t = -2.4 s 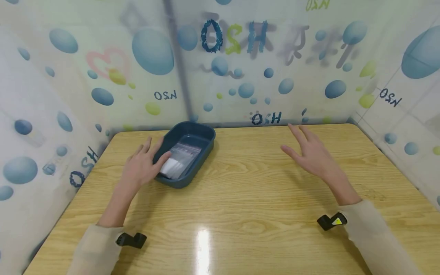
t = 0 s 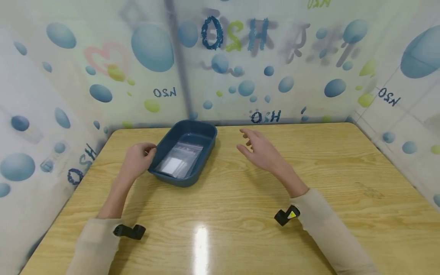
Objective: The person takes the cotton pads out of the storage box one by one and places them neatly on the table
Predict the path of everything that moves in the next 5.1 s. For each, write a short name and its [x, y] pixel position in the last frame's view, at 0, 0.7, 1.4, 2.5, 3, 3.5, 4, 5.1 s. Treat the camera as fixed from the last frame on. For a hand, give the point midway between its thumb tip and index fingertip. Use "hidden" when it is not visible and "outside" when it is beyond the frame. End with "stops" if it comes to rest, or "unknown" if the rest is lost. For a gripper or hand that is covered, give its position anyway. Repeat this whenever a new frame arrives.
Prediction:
left hand: [152, 148] [155, 149] [157, 150] [162, 151] stops
right hand: [235, 137] [221, 137] [209, 138] [198, 143] [197, 151] [194, 154] [192, 157] [189, 157]

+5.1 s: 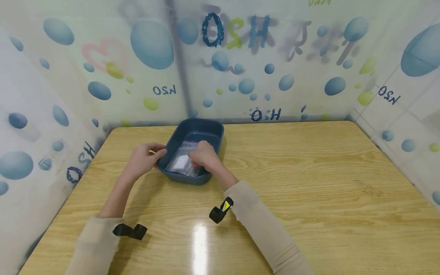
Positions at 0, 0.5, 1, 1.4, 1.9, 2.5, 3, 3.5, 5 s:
clear zip bag with white cotton pad: [184, 157] [183, 157] [182, 156] [182, 156] [182, 154] [185, 150] [189, 146] [196, 141] [229, 134]
right hand: [189, 156] [187, 154] [186, 153] [185, 151] [185, 149] [187, 144] [190, 141] [198, 137] [233, 128]

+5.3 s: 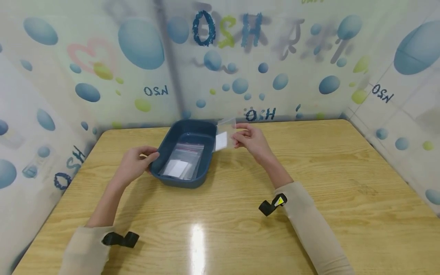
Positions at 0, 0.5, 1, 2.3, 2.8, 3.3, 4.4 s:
clear zip bag with white cotton pad: [225, 135] [231, 141] [232, 148] [231, 152] stops
right hand: [230, 130] [234, 136] [237, 142] [238, 147] [239, 142] [237, 138] [228, 136]

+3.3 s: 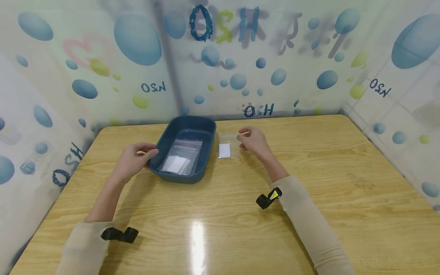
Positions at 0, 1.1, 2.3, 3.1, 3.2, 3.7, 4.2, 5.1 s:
right hand: [235, 134] [226, 132] [206, 134] [192, 140] [190, 140] [185, 144] [184, 153] [181, 154]

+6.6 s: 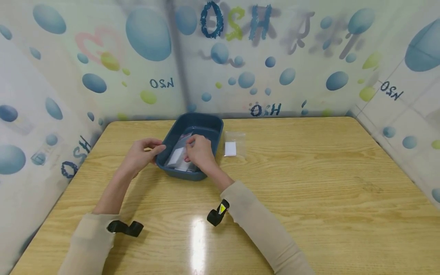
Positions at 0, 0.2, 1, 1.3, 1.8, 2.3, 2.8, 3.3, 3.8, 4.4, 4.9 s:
clear zip bag with white cotton pad: [179, 152] [179, 151] [186, 145] [190, 143] [199, 141] [206, 139] [218, 132] [231, 127] [243, 125] [254, 130] [260, 136]
right hand: [183, 144] [182, 143] [189, 138] [195, 136] [204, 133] [211, 128] [223, 121] [236, 117] [247, 116] [258, 120] [263, 127]

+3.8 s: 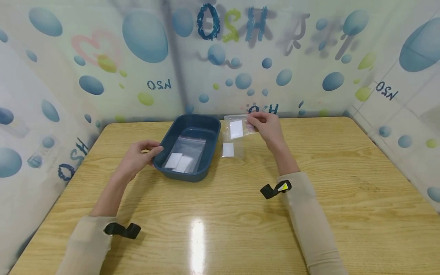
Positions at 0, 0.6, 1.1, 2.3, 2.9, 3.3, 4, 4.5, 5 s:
clear zip bag with white cotton pad: [240, 126] [251, 130] [257, 137] [258, 144] [257, 145] stops
right hand: [244, 117] [255, 121] [260, 128] [263, 140] [263, 141] [266, 135] [258, 128] [248, 125] [237, 124]

